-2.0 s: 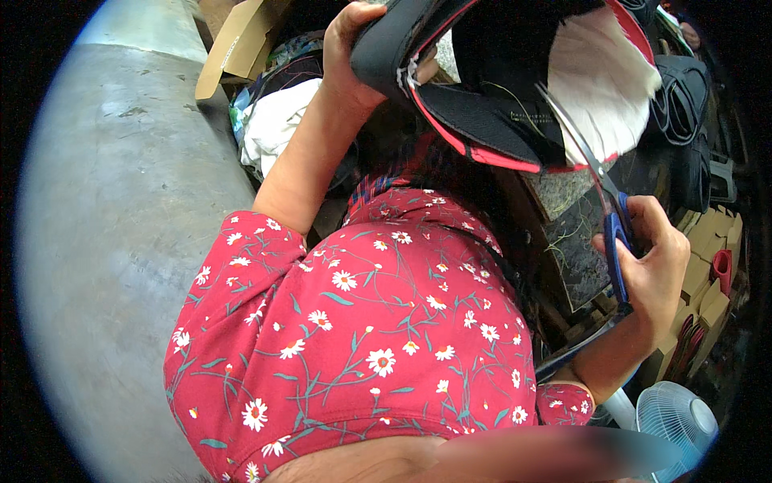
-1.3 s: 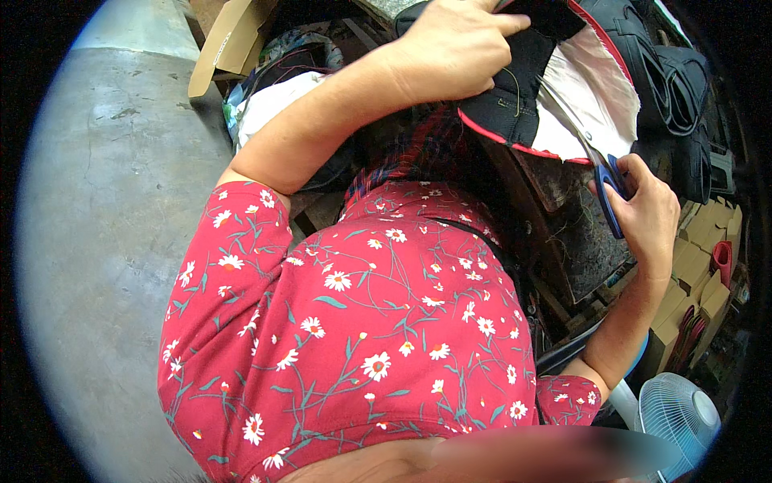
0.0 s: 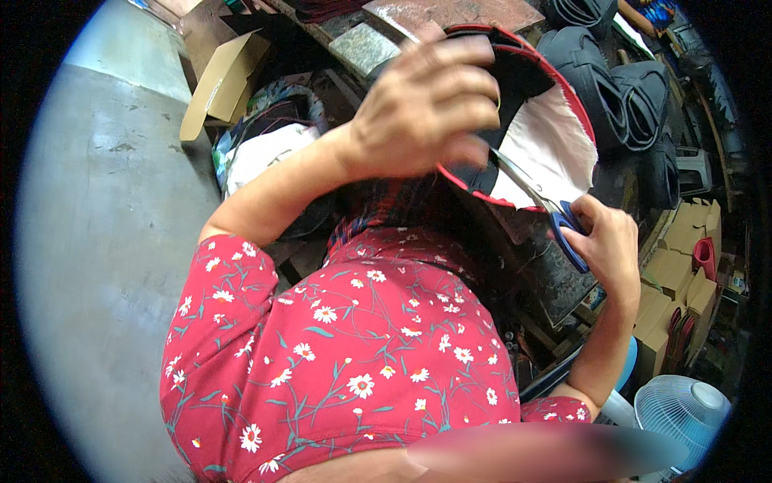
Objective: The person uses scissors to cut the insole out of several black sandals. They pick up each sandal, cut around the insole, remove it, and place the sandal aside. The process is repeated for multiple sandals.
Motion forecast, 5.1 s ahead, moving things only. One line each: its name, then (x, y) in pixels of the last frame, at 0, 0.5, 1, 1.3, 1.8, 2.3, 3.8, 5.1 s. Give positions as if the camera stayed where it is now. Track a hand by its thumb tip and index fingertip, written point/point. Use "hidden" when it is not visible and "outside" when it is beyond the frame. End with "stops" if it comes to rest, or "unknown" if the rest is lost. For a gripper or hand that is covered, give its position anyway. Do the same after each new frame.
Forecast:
blue-handled scissors: (550, 208) (639, 236) (573, 213) (574, 209) (575, 204) (578, 206) (596, 241) hidden
black shoe uppers with red-edged white lining: (525, 121) (501, 112) (512, 158) (511, 157) (512, 153) (512, 152) (485, 96) outside
left hand: (473, 159)/(495, 116) (469, 167)/(481, 160) (455, 202)/(483, 198) (455, 202)/(488, 196) (456, 200)/(492, 195) (455, 198)/(493, 193) (435, 99)/(446, 88) (496, 44)/outside
right hand: (557, 230)/(577, 215) (622, 253)/(632, 239) (587, 242)/(602, 219) (591, 242)/(604, 220) (588, 232)/(605, 218) (589, 236)/(605, 222) (600, 255)/(611, 254) (469, 32)/(486, 3)

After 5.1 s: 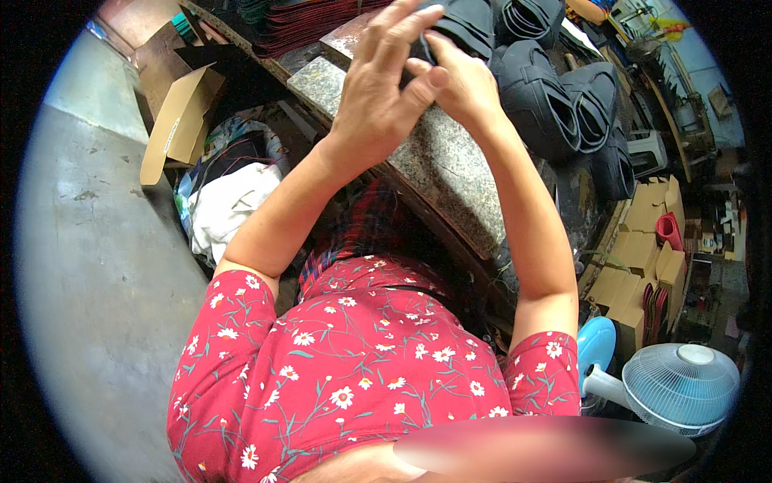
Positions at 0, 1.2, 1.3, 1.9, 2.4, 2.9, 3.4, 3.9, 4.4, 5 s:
blue-handled scissors: hidden (549, 249) (549, 247) (549, 248) (497, 220) (488, 186) (463, 156) (476, 161) (505, 171) (476, 148)
black shoe uppers with red-edged white lining: (461, 27) (437, 28) (431, 29) (389, 106) (388, 90) (394, 85) (400, 83) (400, 82) (416, 62) (416, 60)
left hand: (442, 75)/(435, 16) (409, 43)/(415, 25) (387, 51)/(394, 35) (452, 81)/(451, 64) (460, 66)/(456, 58) (455, 80)/(457, 73) (472, 76)/(472, 65) (484, 47)/(479, 46) (395, 128)/(417, 81) (417, 112)/(421, 65)
right hand: (416, 61)/(431, 30) (553, 260)/(563, 243) (548, 269)/(561, 252) (543, 275)/(560, 262) (497, 253)/(499, 234) (473, 211)/(493, 207) (446, 174)/(473, 179) (473, 168)/(469, 186) (492, 188)/(502, 190) (466, 178)/(494, 165)

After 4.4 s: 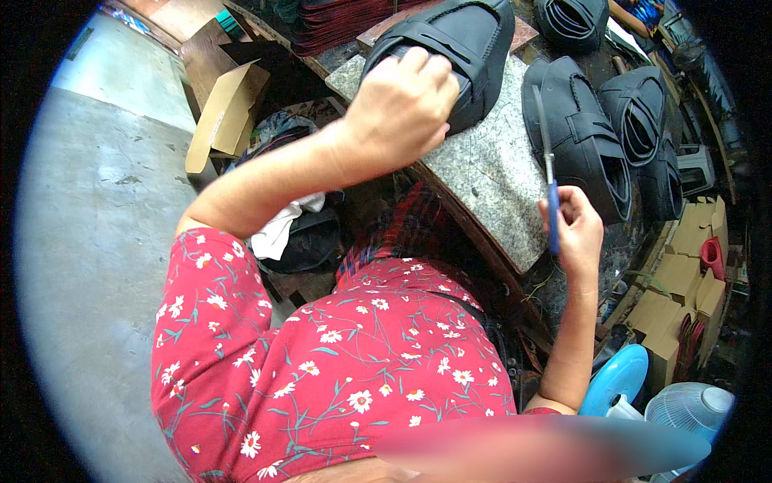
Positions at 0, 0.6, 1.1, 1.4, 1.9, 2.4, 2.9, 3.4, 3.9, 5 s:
blue-handled scissors: (551, 179) (521, 151) (533, 169) (642, 237) (633, 263) (633, 260) (648, 219) (638, 192) (630, 200) (589, 263)
black shoe uppers with red-edged white lining: (456, 58) (452, 52) (457, 55) (510, 35) (485, 66) stops
stack of black shoe uppers: (579, 135) (579, 135) (579, 135) (579, 135) (563, 117) (561, 194) (568, 200) (568, 202) (573, 202) (536, 178)
left hand: (435, 127)/(456, 78) (455, 109)/(458, 59) (464, 112)/(474, 63) (495, 67)/(502, 46) (588, 234)/(621, 201) (536, 235)/(563, 214) (559, 165)/(555, 159) (567, 168)/(563, 161) (559, 159)/(556, 154) (466, 266)/(465, 245)
right hand: (537, 197)/(548, 199) (509, 184)/(540, 171) (529, 198)/(550, 190) (619, 251)/(626, 244) (620, 265)/(615, 263) (617, 267)/(621, 262) (671, 252)/(683, 225) (676, 217)/(680, 189) (669, 230)/(674, 198) (584, 300)/(606, 277)

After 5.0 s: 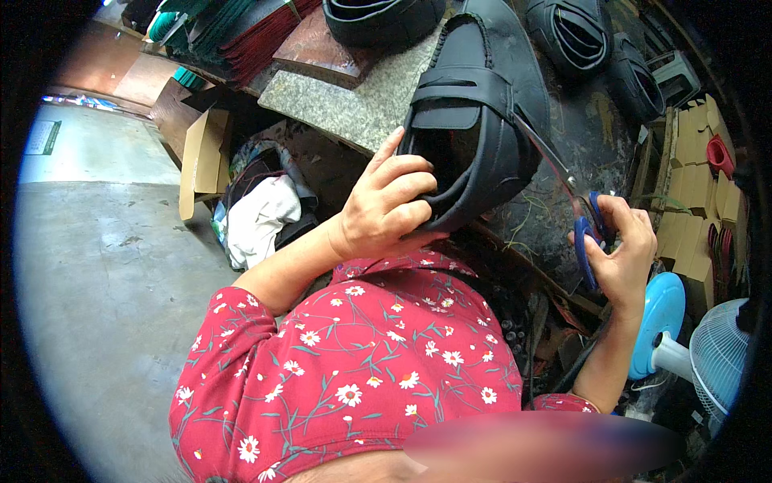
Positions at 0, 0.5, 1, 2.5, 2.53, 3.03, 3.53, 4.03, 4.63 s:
blue-handled scissors: (574, 193) (567, 182) (566, 187) (574, 232) (567, 228) (598, 154) (532, 138) (529, 144) (523, 148)
stack of black shoe uppers: (473, 121) (470, 122) (471, 121) (536, 77) stops
single black shoe upper with white lining: hidden hidden hidden (448, 103) (445, 104) (434, 113) (478, 146) (485, 142) (479, 146)
left hand: (437, 232)/(423, 212) (436, 234)/(412, 217) (437, 234)/(413, 217) (412, 165)/(400, 120) (404, 163)/(400, 128) (373, 104)/(357, 70) (417, 125)/(447, 81) (442, 117)/(448, 108) (442, 115)/(448, 105)
right hand: (581, 235)/(599, 204) (575, 221)/(589, 194) (573, 227)/(590, 204) (557, 280)/(560, 232) (538, 278)/(538, 227) (595, 177)/(599, 159) (560, 160)/(577, 139) (567, 172)/(575, 141) (556, 175)/(566, 148)

